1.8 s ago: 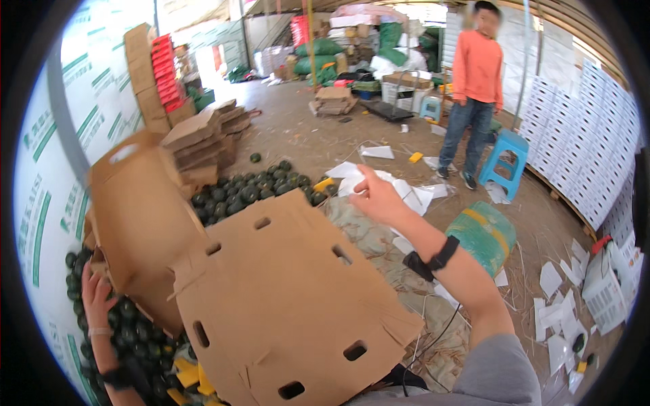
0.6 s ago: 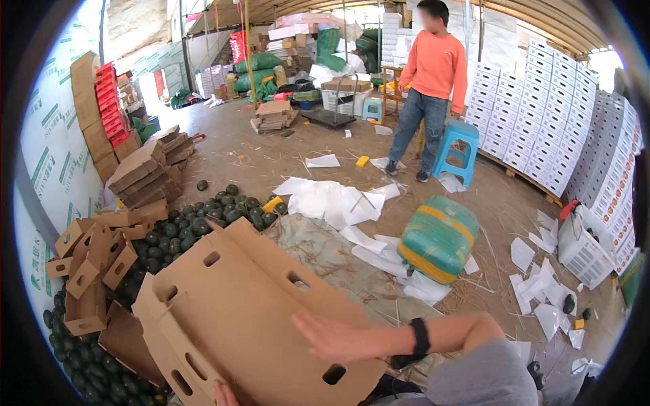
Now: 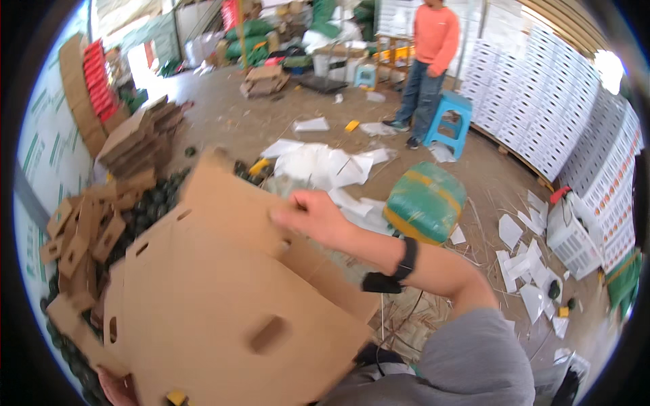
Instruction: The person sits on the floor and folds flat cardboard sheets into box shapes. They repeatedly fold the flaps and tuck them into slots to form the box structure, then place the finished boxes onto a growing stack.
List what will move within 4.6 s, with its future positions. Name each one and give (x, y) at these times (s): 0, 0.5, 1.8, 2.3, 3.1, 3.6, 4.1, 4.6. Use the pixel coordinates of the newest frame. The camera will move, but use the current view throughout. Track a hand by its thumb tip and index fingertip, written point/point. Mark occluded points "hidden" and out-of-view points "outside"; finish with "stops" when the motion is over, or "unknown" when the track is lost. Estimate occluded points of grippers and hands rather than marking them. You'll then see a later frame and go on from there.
brown cardboard box: (213, 299) (225, 300) (268, 346) (309, 359) (57, 219) stops
brown cardboard box: hidden hidden (219, 216) (219, 216) (234, 309) (227, 307) (223, 320) (216, 308)
left hand: (131, 375)/(137, 374) (204, 399)/(189, 391) (153, 366)/(163, 358) (213, 369)/(202, 359) (207, 381)/(176, 368) (205, 374)/(196, 361) outside (249, 405)/(244, 398)
right hand: (283, 234)/(292, 231) (326, 297)/(319, 279) (271, 260)/(258, 265) (288, 299)/(280, 287) (336, 276)/(326, 242) (315, 272)/(300, 264) (334, 329)/(324, 319) (315, 341)/(304, 338)

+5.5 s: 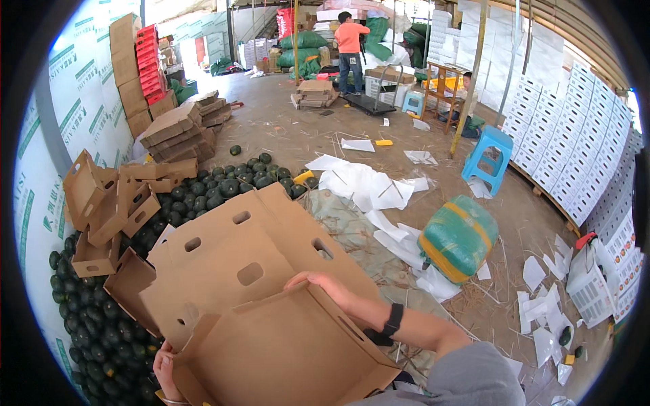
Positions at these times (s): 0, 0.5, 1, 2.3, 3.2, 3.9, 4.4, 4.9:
brown cardboard box: (279, 355) (302, 360) (110, 197) (90, 200) stops
brown cardboard box: (244, 233) (244, 233) (244, 233) (252, 304) (245, 277) (257, 299) (302, 324) (298, 356)
left hand: (166, 352)/(174, 346) (218, 366)/(207, 343) (107, 312)/(89, 293) outside (192, 371)/(192, 342) (168, 331)/(180, 327) (182, 328)/(194, 329) (217, 337)/(204, 333)
right hand: (303, 278)/(287, 282) (299, 308)/(294, 299) (337, 256)/(343, 222) (373, 334)/(368, 324) (318, 322)/(312, 316) (294, 268)/(279, 277) (316, 255)/(305, 258) (302, 285)/(296, 276)

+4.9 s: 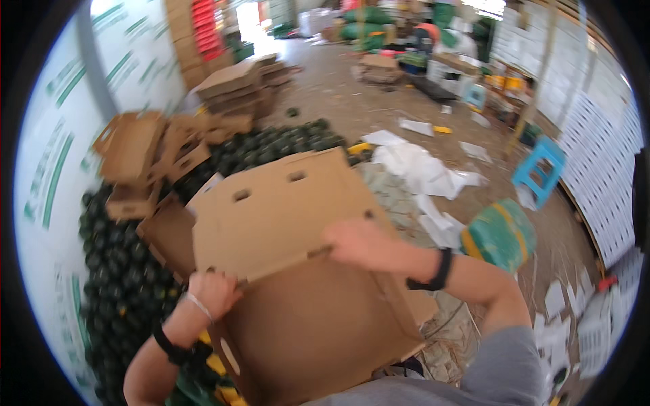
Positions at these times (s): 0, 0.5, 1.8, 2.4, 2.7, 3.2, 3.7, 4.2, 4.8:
brown cardboard box: (315, 325) (103, 193) stops
brown cardboard box: (284, 213) (290, 273) (288, 261) (283, 270) (309, 186) (297, 334) (316, 340) (134, 116) (126, 137)
brown cardboard box: hidden hidden (331, 353) (331, 353) (331, 353) (331, 353) (331, 353) (331, 353) (288, 271)
left hand: (239, 294)/(226, 288) (221, 323)/(195, 306) (219, 350)/(224, 344) (281, 355)/(282, 341) (159, 273)/(158, 247) (182, 305)/(194, 291) (247, 327)/(235, 299) (120, 231)/(106, 213) (277, 334)/(259, 300)
right hand: (339, 253)/(335, 242) (387, 274)/(393, 240) (391, 297)/(389, 270) (374, 309)/(365, 303) (366, 291)/(352, 280) (364, 253)/(347, 245) (349, 289)/(336, 265) (397, 247)/(409, 208) (366, 302)/(347, 285)

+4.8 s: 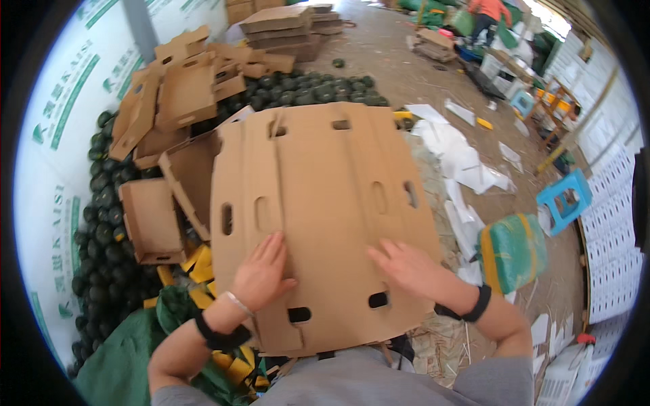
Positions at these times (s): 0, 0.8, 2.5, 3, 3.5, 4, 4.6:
brown cardboard box: (320, 223) (363, 206) (326, 308) (222, 71) (208, 15) hidden hidden
brown cardboard box: hidden (435, 256) (435, 256) (435, 256) (337, 204) (334, 195) (363, 208)
left hand: (290, 288)/(281, 247) (208, 296)/(212, 284) (262, 254)/(265, 243) (171, 149)/(160, 125) (278, 291)/(276, 263) (233, 272)/(209, 238) (203, 255)/(199, 239)
right hand: (389, 277)/(376, 254) (397, 298)/(405, 268) (397, 252)/(389, 234) (430, 193)/(444, 163) (384, 279)/(398, 244) (363, 275)/(367, 243) (410, 208)/(413, 197)

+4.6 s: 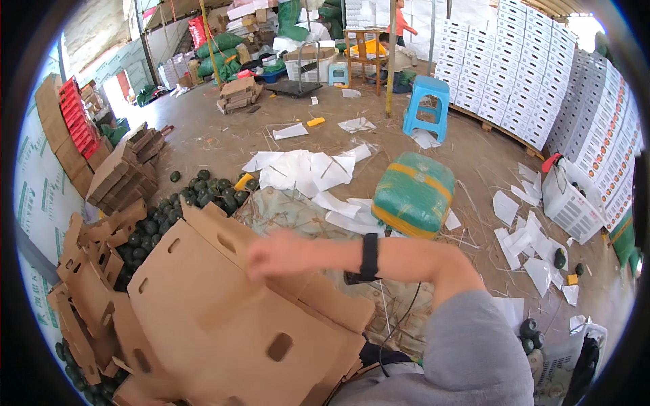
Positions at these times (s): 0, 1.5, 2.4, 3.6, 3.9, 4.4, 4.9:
brown cardboard box: (213, 320) (217, 388) (277, 383) hidden hidden hidden hidden
brown cardboard box: (320, 299) (320, 299) (320, 299) (219, 346) (231, 333) (214, 307) (204, 312)
left hand: outside/(177, 402) (155, 400)/(153, 383) (226, 388)/(213, 372) outside/(179, 400) outside/(200, 404) unknown
right hand: (262, 279)/(259, 267) (319, 377)/(294, 374) (281, 315)/(268, 304) (289, 333)/(272, 300) (285, 362)/(259, 326) (255, 286)/(254, 273) (307, 333)/(301, 318)

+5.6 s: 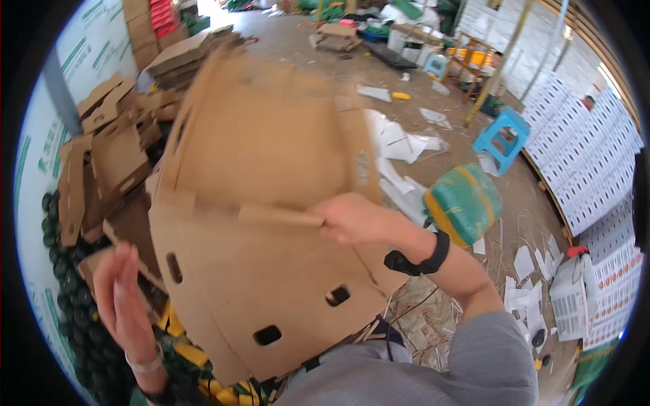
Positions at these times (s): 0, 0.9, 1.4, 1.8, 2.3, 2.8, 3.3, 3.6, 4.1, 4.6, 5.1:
brown cardboard box: (269, 137) (284, 325) (206, 202) (163, 102) (163, 102) (163, 102) (163, 102) (163, 102) (163, 102) (163, 102) hidden
brown cardboard box: (269, 279) (269, 279) (269, 279) (260, 235) (254, 231) (267, 236) (255, 223) (265, 146) (261, 311) (269, 330) (118, 124)
left hand: (138, 292)/(134, 260) (165, 300)/(186, 299) (122, 231)/(115, 227) (200, 326)/(175, 305) (223, 320)/(216, 293) (213, 373)/(218, 362) (240, 337)/(233, 326) (125, 286)/(126, 256) (158, 291)/(172, 283) (200, 316)/(198, 286) (90, 216)/(75, 202)
right hand: (327, 255)/(312, 244) (327, 225)/(315, 223) (308, 172)/(307, 134) (353, 245)/(365, 206) (332, 259)/(318, 247) (373, 300)/(369, 282) (325, 292)/(313, 283) (341, 249)/(326, 240) (320, 209)/(306, 202) (318, 246)/(307, 234) (340, 181)/(345, 146)

